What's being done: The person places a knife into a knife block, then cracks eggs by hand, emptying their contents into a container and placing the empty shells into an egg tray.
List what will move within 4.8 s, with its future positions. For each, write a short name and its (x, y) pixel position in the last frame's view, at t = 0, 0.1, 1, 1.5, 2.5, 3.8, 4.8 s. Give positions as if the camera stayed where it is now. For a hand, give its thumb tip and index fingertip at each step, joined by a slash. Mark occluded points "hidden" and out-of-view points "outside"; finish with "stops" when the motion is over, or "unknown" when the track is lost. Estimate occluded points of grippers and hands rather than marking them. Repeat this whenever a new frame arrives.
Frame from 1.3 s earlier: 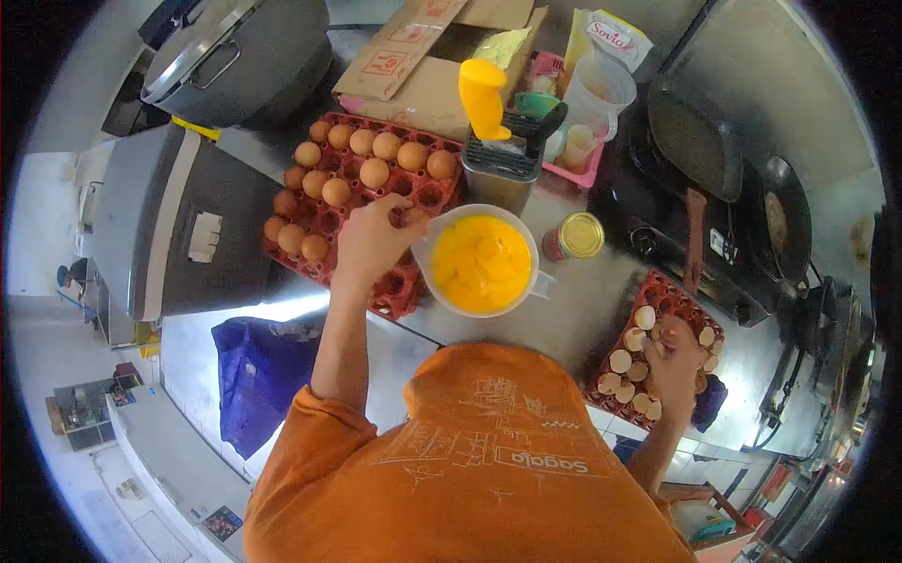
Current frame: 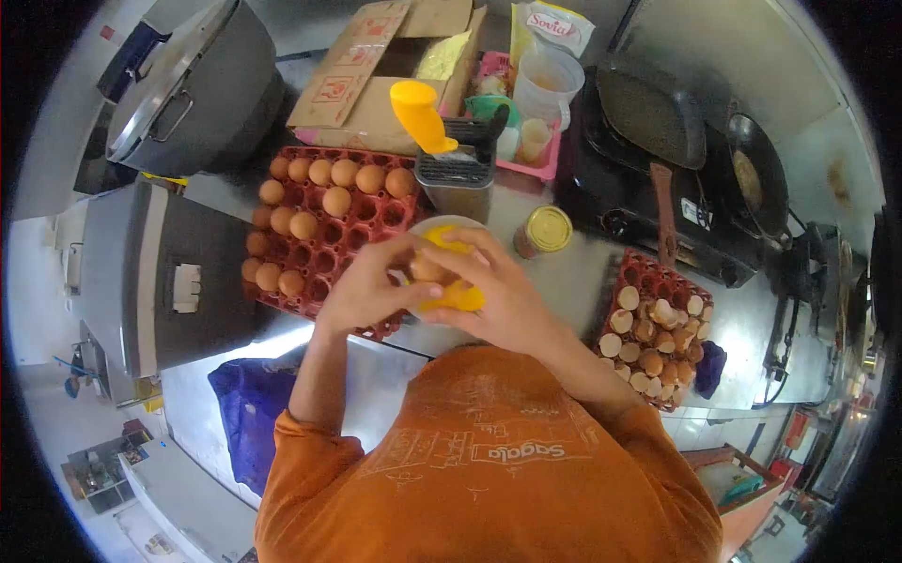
brown egg: (430, 267) (453, 274) (498, 284) (498, 284) (461, 271) (470, 267) (691, 347)
left hand: (439, 291)/(433, 255) (451, 304)/(448, 264) (449, 264)/(447, 239) (448, 263)/(445, 235) (457, 295)/(449, 264) (423, 286)/(431, 272) (414, 266)/(407, 235)
right hand: (435, 307)/(435, 254) (440, 300)/(443, 248) (484, 302)/(486, 274) (481, 302)/(486, 274) (468, 288)/(459, 253) (472, 283)/(470, 258) (675, 355)/(693, 339)

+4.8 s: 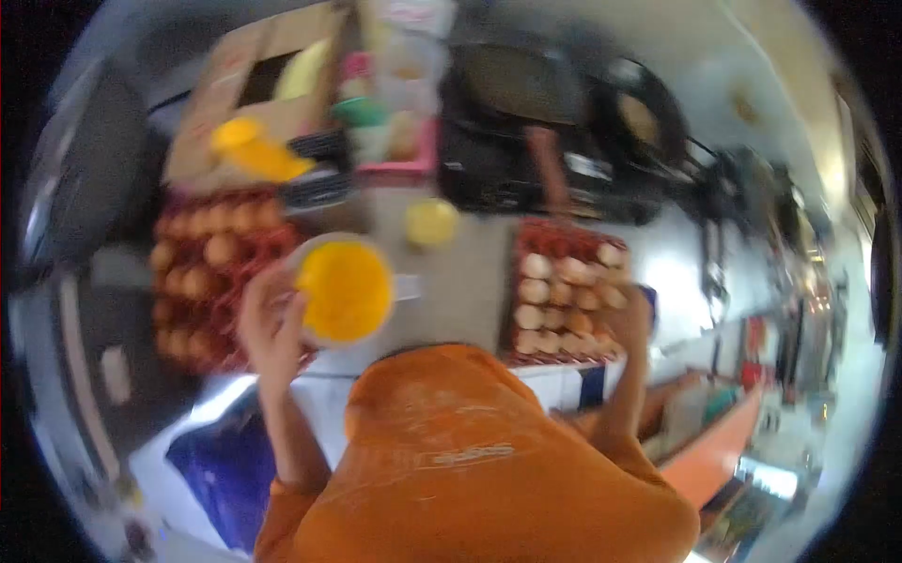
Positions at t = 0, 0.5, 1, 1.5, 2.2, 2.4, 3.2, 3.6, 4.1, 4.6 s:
brown egg: (615, 297) (575, 265) hidden hidden hidden hidden hidden hidden hidden hidden
brown egg: (269, 214) (274, 212) (331, 286) (374, 294) (375, 293) (360, 287) (349, 281) (344, 284) (391, 288) (600, 290)
left hand: (299, 298)/(285, 269) (262, 233)/(271, 199) (345, 294)/(311, 244) (348, 296)/(335, 269) (343, 300)/(334, 275) (352, 315)/(337, 286) (331, 316)/(318, 285) (317, 316)/(321, 297) (391, 316)/(368, 275) (247, 297)/(234, 281)
right hand: (599, 309)/(614, 288) (561, 258)/(577, 238) (369, 325)/(364, 274) (374, 313)/(368, 286) (363, 313)/(357, 277) (360, 310)/(340, 269) (366, 299)/(346, 272) (357, 299)/(340, 280) (377, 319)/(383, 269) (591, 302)/(600, 277)

